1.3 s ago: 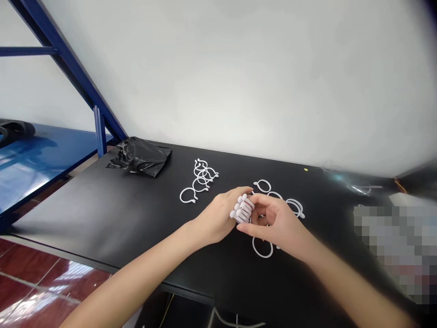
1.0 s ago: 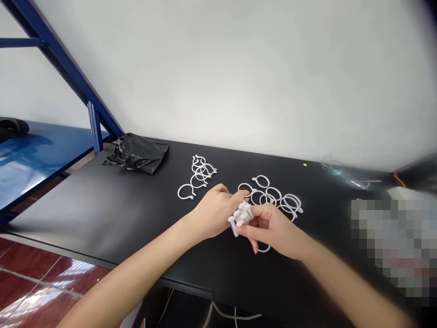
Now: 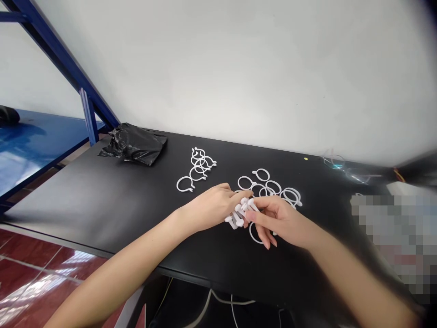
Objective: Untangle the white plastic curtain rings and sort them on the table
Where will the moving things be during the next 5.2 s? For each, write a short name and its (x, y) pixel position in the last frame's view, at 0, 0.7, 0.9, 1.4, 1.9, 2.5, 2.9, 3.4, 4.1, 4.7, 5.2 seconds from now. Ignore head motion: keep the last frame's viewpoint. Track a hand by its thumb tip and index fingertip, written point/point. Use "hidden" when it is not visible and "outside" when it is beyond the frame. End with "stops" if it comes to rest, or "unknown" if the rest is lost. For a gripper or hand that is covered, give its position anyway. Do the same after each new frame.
bunch of white curtain rings: (241, 213) (242, 212) (242, 211) (246, 220) (255, 201) (257, 205) (264, 211) (248, 196) (191, 167) stops
bunch of white curtain rings: (268, 190) (268, 190) (268, 190) (268, 190) (268, 190) (268, 190) (268, 190) (268, 190) (268, 190) (266, 204) (274, 198)
left hand: (242, 204)/(245, 205) (244, 211)/(233, 218) (241, 209)/(248, 209) (250, 222)/(271, 216) (242, 201)/(231, 211) (248, 207)/(236, 212) (248, 207)/(240, 216) (250, 193)/(250, 190) (191, 165)/(192, 160) (236, 194)/(248, 191) (233, 183)/(232, 175)
right hand: (243, 212)/(245, 226) (248, 218)/(247, 239) (232, 233)/(235, 228) (238, 239)/(236, 258) (245, 209)/(243, 225) (247, 209)/(252, 238) (250, 219)/(254, 247) (253, 190)/(241, 206) (296, 190)/(286, 187) (263, 204)/(257, 199) (268, 200)/(267, 190)

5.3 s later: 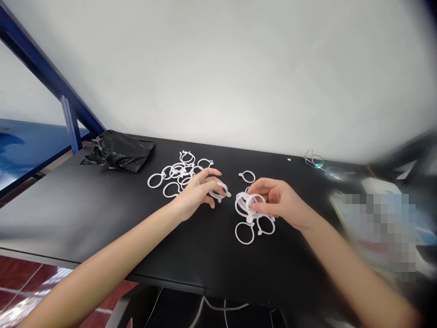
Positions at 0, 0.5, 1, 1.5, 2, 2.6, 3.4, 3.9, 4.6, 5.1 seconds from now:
bunch of white curtain rings: (250, 205) (244, 208) (235, 204) (231, 204) (244, 218) (249, 216) (243, 206) (239, 202) (234, 205) (232, 211)
left hand: (222, 188)/(221, 178) (239, 203)/(241, 195) (241, 201)/(242, 190) (247, 217)/(256, 211) (252, 242)/(278, 255) (260, 250)/(270, 258) (241, 211)/(247, 186) (229, 202)/(241, 187) (232, 204)/(243, 193) (237, 209)/(246, 199)
right hand: (250, 207)/(249, 196) (242, 206)/(242, 200) (247, 204)/(245, 199) (238, 200)/(234, 199) (241, 210)/(224, 208) (240, 216)/(229, 209) (244, 210)/(240, 204) (231, 222)/(231, 212) (251, 197)/(242, 208) (244, 206)/(235, 214)

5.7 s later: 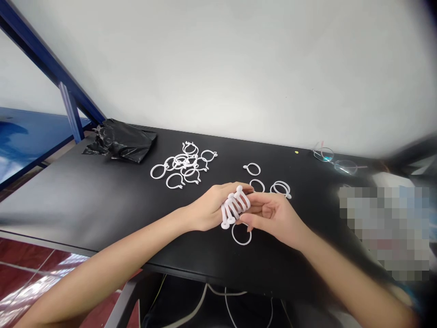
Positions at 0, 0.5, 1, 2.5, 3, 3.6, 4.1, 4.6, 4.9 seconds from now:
bunch of white curtain rings: (235, 206) (234, 205) (235, 216) (183, 161) stops
bunch of white curtain rings: (281, 189) (281, 189) (281, 189) (283, 191) (284, 184) (275, 212) (264, 173) (274, 185) (272, 207)
white curtain ring: (242, 233) (242, 233) (242, 233) (242, 233) (242, 233) (242, 233) (242, 228) (242, 223) (237, 206)
white curtain ring: (257, 186) (257, 186) (257, 186) (257, 186) (257, 186) (258, 188) (254, 251) (242, 215) (236, 204)
left hand: (248, 211)/(255, 192) (249, 204)/(257, 194) (242, 222)/(254, 217) (179, 164)/(183, 151) (171, 168)/(177, 151) (255, 194)/(257, 189) (260, 240)/(258, 247) (241, 214)/(243, 207) (239, 202)/(244, 195)
right hand: (240, 221)/(233, 208) (224, 227)/(227, 217) (237, 219)/(228, 248) (277, 196)/(276, 190) (285, 190)/(284, 188) (275, 208)/(273, 209) (261, 171)/(258, 166) (278, 182)/(273, 182) (272, 197)/(263, 201)

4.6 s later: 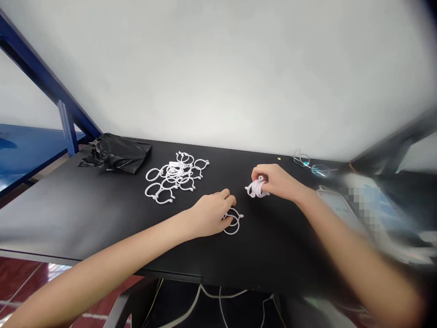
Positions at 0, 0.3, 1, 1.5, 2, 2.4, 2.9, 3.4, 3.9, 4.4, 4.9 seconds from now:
bunch of white curtain rings: (257, 188) (253, 205) (243, 209) (240, 208) (238, 207) (234, 205) (227, 200) (228, 202) (225, 196) (219, 196) (227, 199)
white curtain ring: (231, 224) (226, 209) hidden hidden hidden hidden hidden hidden hidden hidden hidden
white curtain ring: (231, 217) (225, 207) hidden hidden hidden hidden hidden hidden hidden hidden hidden
left hand: (230, 216)/(232, 210) (227, 205)/(232, 198) (236, 199)/(237, 193) (239, 200)/(236, 196) (240, 214)/(235, 198) (234, 195)/(239, 192) (232, 205)/(236, 191) (238, 207)/(241, 196) (235, 192)/(236, 190) (226, 184)/(227, 184) (230, 188)/(242, 191)
right hand: (261, 185)/(257, 185) (255, 198)/(248, 202) (240, 205)/(240, 204) (239, 209)/(241, 202) (241, 209)/(241, 200) (245, 209)/(240, 211) (244, 208)/(238, 202) (242, 205)/(240, 195) (241, 202)/(239, 189) (253, 194)/(258, 204) (246, 207)/(242, 193)

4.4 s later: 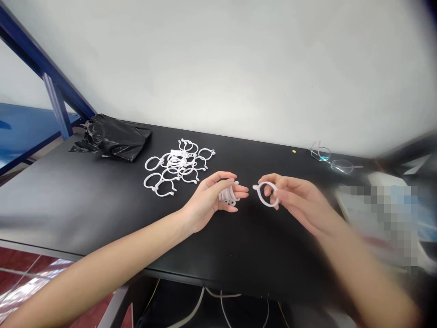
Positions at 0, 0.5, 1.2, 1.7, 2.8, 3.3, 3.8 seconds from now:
bunch of white curtain rings: (228, 194) (240, 201) (246, 205) (239, 200) (236, 197) (244, 208) (240, 200)
left hand: (236, 179)/(236, 179) (242, 185)/(256, 189) (244, 187)/(268, 195) (254, 207)/(267, 196) (248, 222)/(269, 227) (244, 226)/(247, 224) (243, 212)/(250, 206)
right hand: (270, 194)/(275, 205) (260, 208)/(256, 191) (242, 216)/(237, 202) (243, 214)/(243, 194) (262, 195)/(250, 188) (253, 218)/(234, 204) (254, 197)/(253, 200)

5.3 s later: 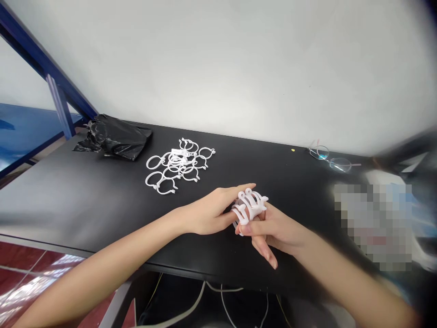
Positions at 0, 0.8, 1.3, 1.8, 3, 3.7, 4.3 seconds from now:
bunch of white curtain rings: (249, 207) (242, 207) (239, 200) (241, 207) (242, 218) (235, 206) (233, 209)
left hand: (243, 212)/(260, 188) (238, 209)/(252, 207) (238, 200)/(247, 199) (241, 209)/(260, 187) (247, 217)/(261, 214) (232, 205)/(238, 206) (233, 197)/(230, 207)
right hand: (239, 229)/(237, 235) (233, 211)/(233, 231) (235, 222)/(245, 189) (231, 219)/(234, 223) (232, 210)/(224, 229) (240, 211)/(246, 220) (241, 211)/(233, 225)

